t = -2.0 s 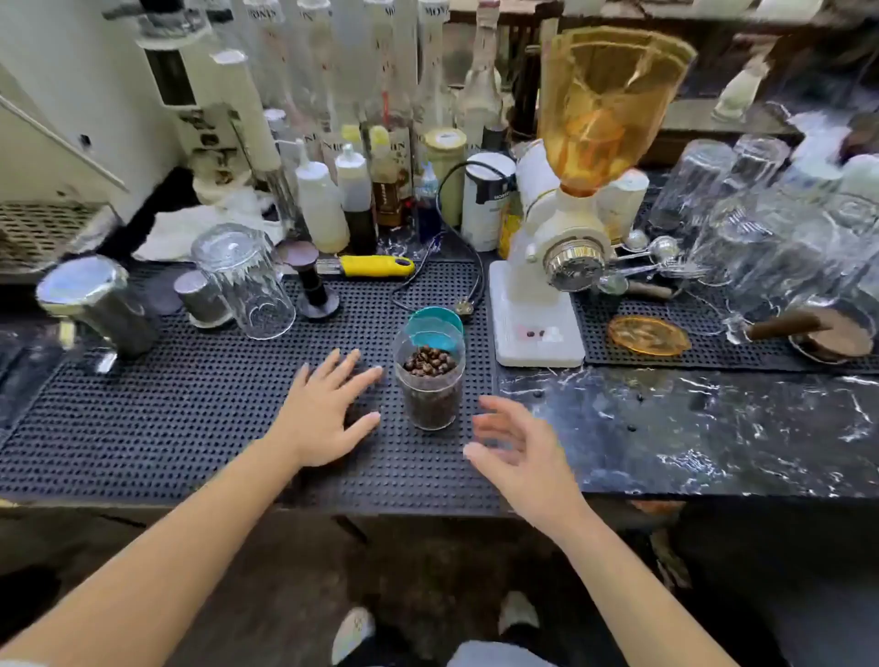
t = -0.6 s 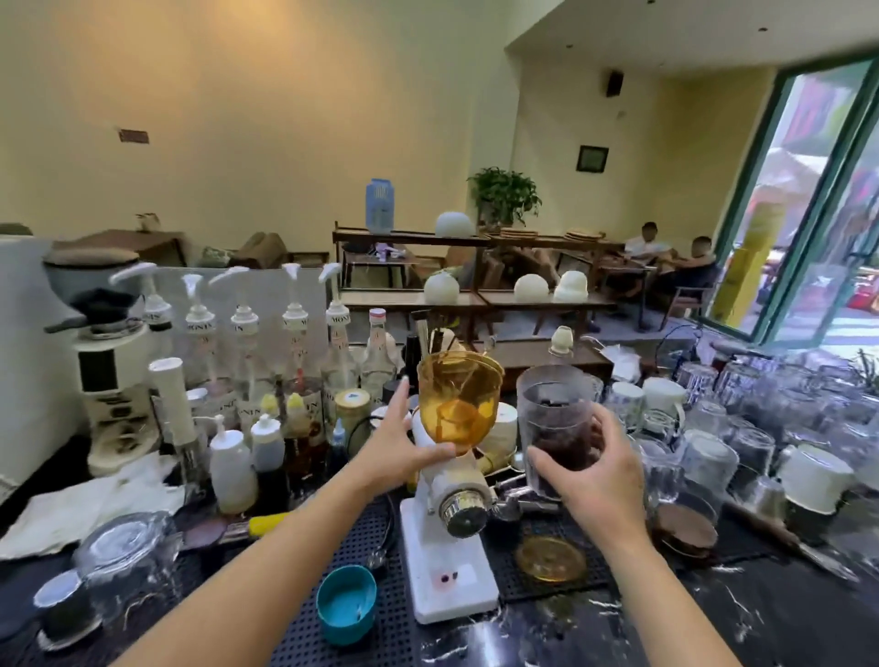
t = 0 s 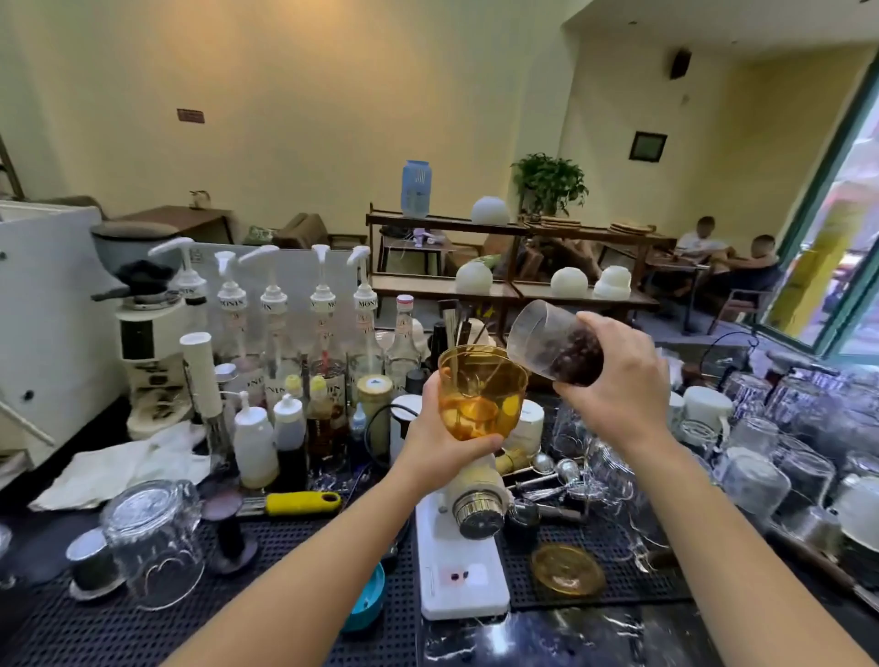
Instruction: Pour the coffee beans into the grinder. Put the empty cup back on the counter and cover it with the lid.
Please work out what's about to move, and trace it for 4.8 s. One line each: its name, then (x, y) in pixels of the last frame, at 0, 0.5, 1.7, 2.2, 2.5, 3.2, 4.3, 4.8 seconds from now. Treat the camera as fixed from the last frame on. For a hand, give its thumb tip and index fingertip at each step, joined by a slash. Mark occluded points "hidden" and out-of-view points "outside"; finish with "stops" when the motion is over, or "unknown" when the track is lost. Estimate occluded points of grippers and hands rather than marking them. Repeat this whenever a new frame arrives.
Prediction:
clear plastic cup: (556, 347) (543, 338) (545, 337) (555, 344) (563, 363) (362, 462) (336, 455) (336, 455)
teal cup lid: (365, 600) (365, 600) (365, 600) (365, 600) (365, 600) (365, 600) (365, 600) (319, 588)
left hand: (505, 440)/(455, 369) (505, 440)/(453, 369) (507, 438)/(453, 363) (502, 437)/(453, 366) (490, 435)/(455, 371) (295, 666)/(306, 584) (313, 633)/(304, 565) (333, 621)/(310, 563)
right hand: (555, 379)/(578, 318) (556, 364)/(558, 306) (572, 357)/(556, 303) (543, 384)/(574, 314) (541, 395)/(581, 341) (313, 480)/(359, 440) (309, 472)/(335, 457) (337, 656)/(391, 594)

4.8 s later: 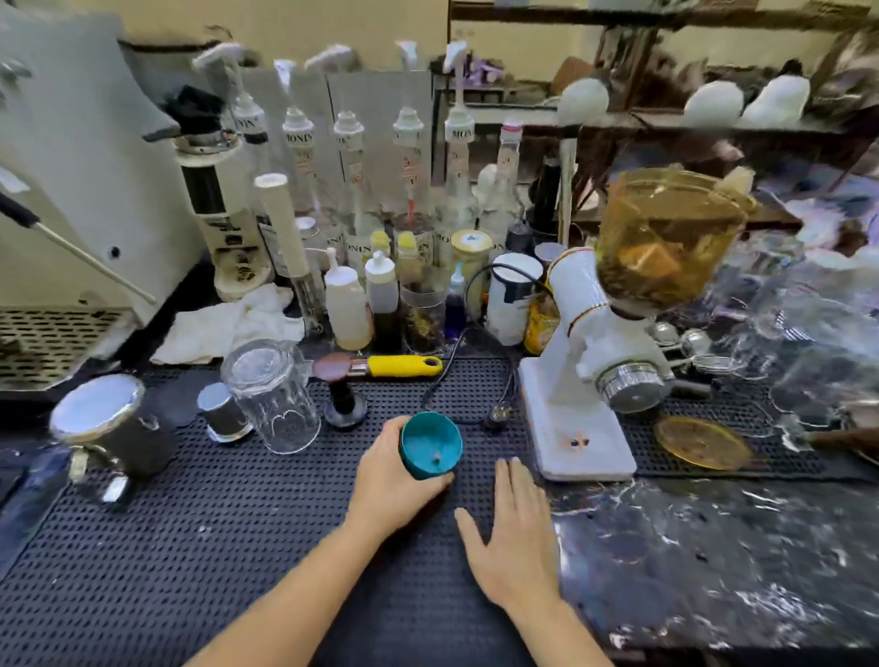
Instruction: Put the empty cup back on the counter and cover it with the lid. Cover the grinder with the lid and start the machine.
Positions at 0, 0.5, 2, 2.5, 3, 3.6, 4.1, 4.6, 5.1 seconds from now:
teal cup lid: (430, 444) (378, 285) (434, 271) (424, 273) (414, 276) stops
amber grinder lid: (702, 441) (702, 441) (702, 441) (702, 441) (702, 441) (681, 445) (771, 150) (667, 194) (652, 194)
left hand: (453, 475)/(421, 422) (390, 328)/(390, 253) (443, 269)/(456, 237) (467, 236)/(475, 222) (648, 300)/(601, 224) (684, 276)/(588, 240) (669, 285)/(615, 233) (664, 284)/(594, 237) (666, 284)/(597, 233)
right hand: (461, 505)/(504, 453) (443, 495)/(475, 462) (381, 314)/(432, 297) (396, 318)/(440, 303) (670, 465)/(680, 469) (729, 444)/(731, 437) (850, 128)/(860, 100) (696, 223)/(698, 201) (641, 177)/(656, 152)

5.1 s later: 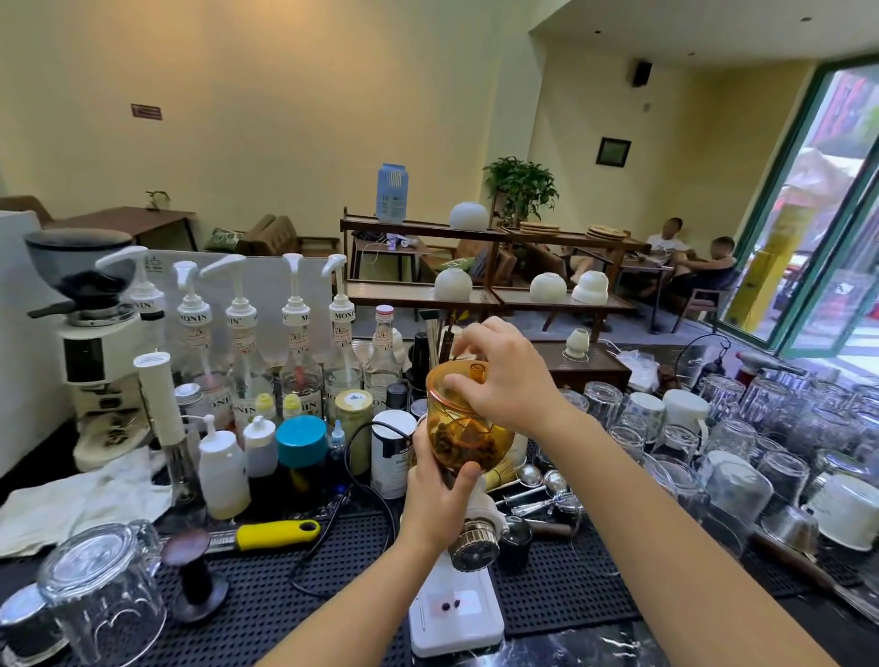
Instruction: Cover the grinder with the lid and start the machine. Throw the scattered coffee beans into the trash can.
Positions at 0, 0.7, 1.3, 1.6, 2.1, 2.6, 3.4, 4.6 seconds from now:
left hand: (475, 455)/(436, 408) (396, 559)/(395, 548) outside outside outside/(427, 659) (407, 655)/(420, 652) (455, 592)/(441, 586) (545, 665)/outside
right hand: (443, 375)/(451, 358) (560, 515)/(553, 508) outside outside outside (597, 658)/outside outside outside

